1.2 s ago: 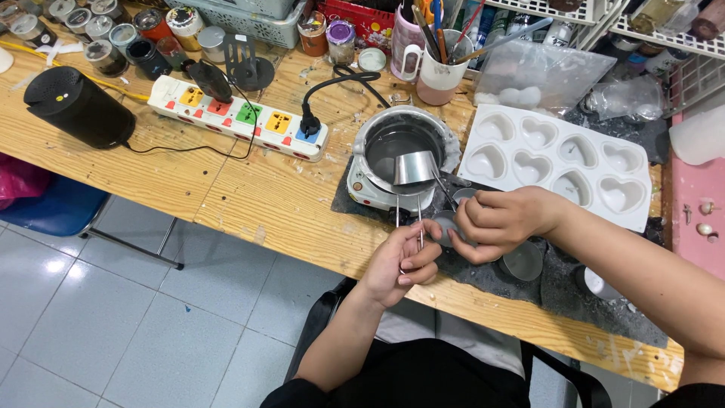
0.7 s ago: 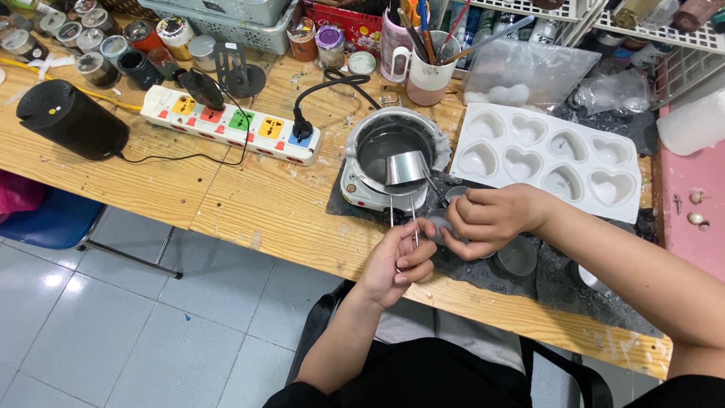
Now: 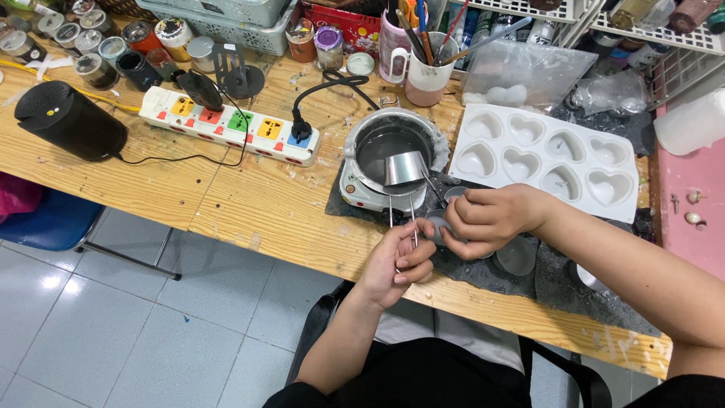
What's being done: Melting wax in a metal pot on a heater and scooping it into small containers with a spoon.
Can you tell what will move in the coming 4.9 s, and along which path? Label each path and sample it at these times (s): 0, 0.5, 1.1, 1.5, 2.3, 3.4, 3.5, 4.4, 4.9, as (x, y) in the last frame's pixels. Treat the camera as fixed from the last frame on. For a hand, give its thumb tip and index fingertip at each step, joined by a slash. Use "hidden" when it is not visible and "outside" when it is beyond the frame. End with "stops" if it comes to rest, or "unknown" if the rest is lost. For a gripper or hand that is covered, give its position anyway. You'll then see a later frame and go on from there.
small metal cup: (403, 169) (403, 169) (403, 169) (403, 169) (402, 168) (419, 155) (422, 152) (601, 196) (562, 260)
metal tweezers: (434, 189) (433, 189) (433, 189) (433, 189) (431, 190) (490, 137) (495, 138) (716, 235) (625, 288)
right hand: (455, 221)/(445, 225) (455, 221)/(445, 226) (454, 222)/(444, 227) (454, 225)/(444, 226) (448, 226)/(441, 229) (472, 145)/(473, 128) (478, 146)/(481, 129) (694, 223)/outside (614, 281)/(629, 280)

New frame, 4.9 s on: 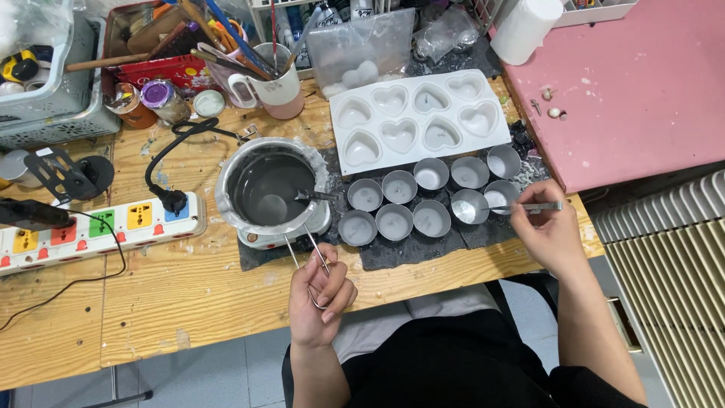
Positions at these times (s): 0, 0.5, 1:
metal tweezers: (523, 207) (532, 180) (524, 175)
right hand: (514, 206)/(523, 199) (522, 173)/(536, 168) (515, 171)/(531, 161)

